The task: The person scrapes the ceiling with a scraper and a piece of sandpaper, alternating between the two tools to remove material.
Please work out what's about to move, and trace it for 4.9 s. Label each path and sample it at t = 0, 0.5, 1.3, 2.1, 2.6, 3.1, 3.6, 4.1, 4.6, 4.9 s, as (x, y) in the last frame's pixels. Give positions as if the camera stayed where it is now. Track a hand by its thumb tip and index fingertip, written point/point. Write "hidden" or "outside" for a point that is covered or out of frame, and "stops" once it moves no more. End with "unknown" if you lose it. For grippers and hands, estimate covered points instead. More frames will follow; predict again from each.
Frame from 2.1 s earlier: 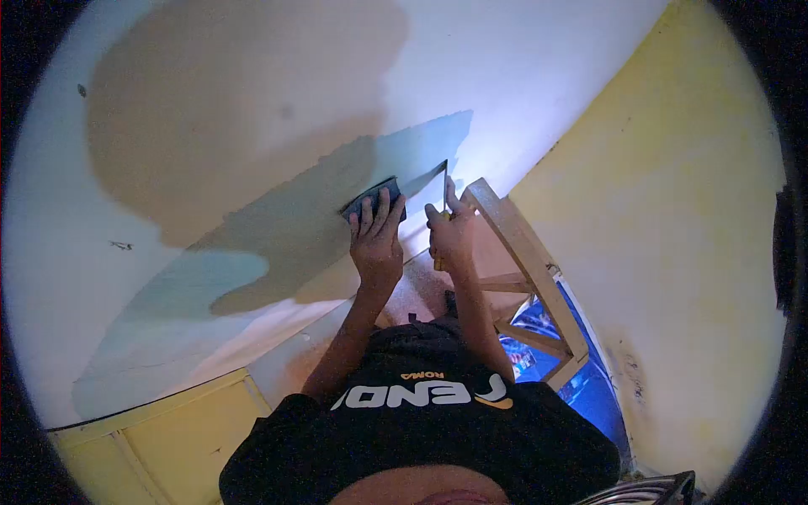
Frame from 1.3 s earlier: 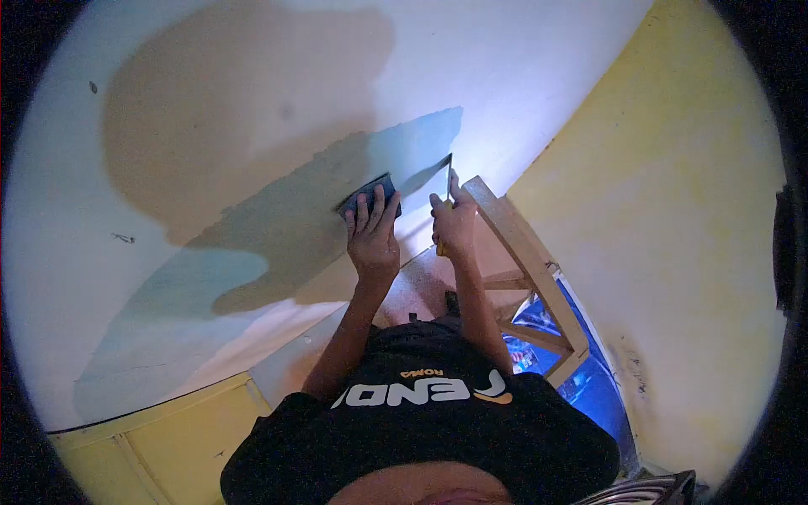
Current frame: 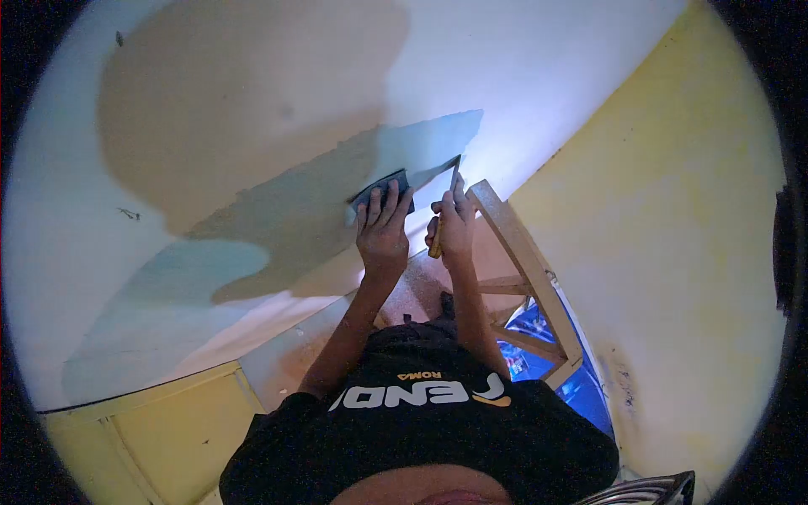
yellow-handled scraper: (448, 205) (448, 204) (448, 204) (455, 198) (458, 196) (460, 196) (460, 195) (454, 198) (455, 201) (462, 195)

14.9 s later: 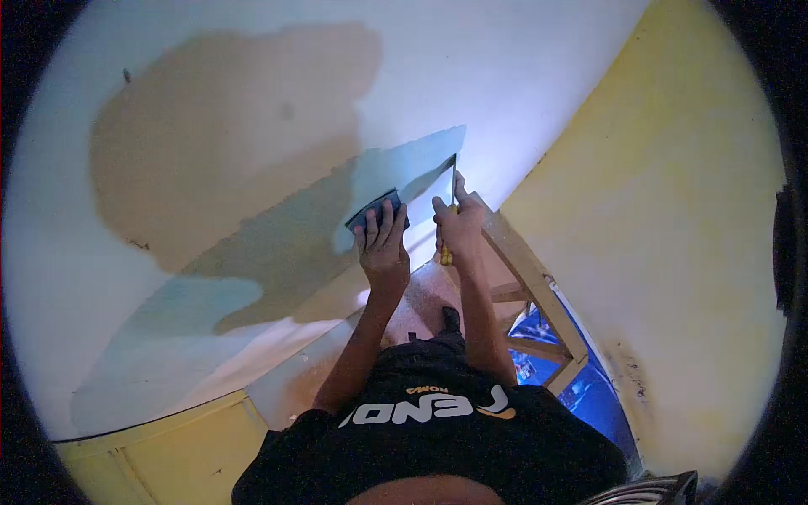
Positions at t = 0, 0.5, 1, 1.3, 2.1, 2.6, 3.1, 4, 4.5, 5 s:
yellow-handled scraper: (452, 207) (452, 204) (453, 202) (446, 208) (453, 204) (451, 205) (451, 206) (443, 215) (415, 273) (434, 237)
right hand: (436, 198)/(457, 175) (434, 198)/(454, 179) (432, 201)/(453, 177) (429, 202)/(448, 176) (437, 198)/(457, 175) (435, 198)/(454, 172) (436, 197)/(455, 172) (427, 209)/(444, 188) (405, 270)/(408, 259) (434, 232)/(435, 221)

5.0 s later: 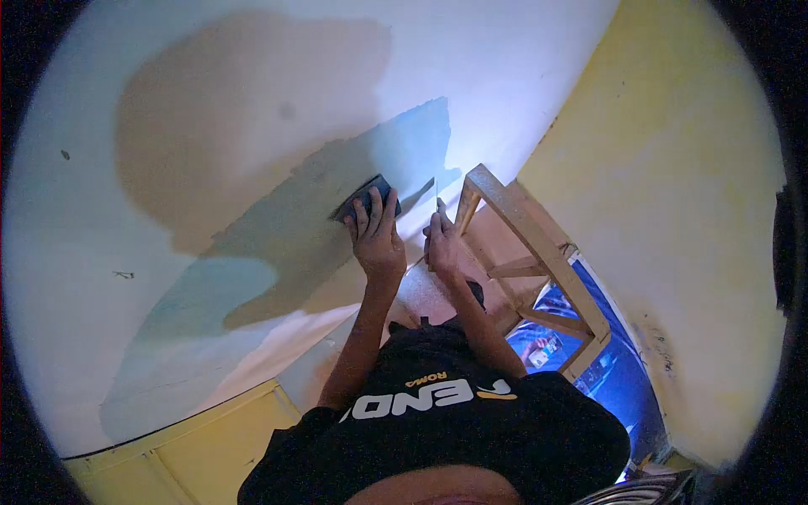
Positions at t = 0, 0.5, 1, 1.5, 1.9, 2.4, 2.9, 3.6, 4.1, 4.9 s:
right hand: (435, 212)/(437, 200) (439, 200)/(444, 187) (432, 203)/(447, 182) (433, 208)/(448, 180) (432, 208)/(446, 183) (424, 211)/(442, 185) (427, 208)/(446, 181) (428, 205)/(445, 179) (432, 201)/(451, 173) (430, 207)/(444, 186)

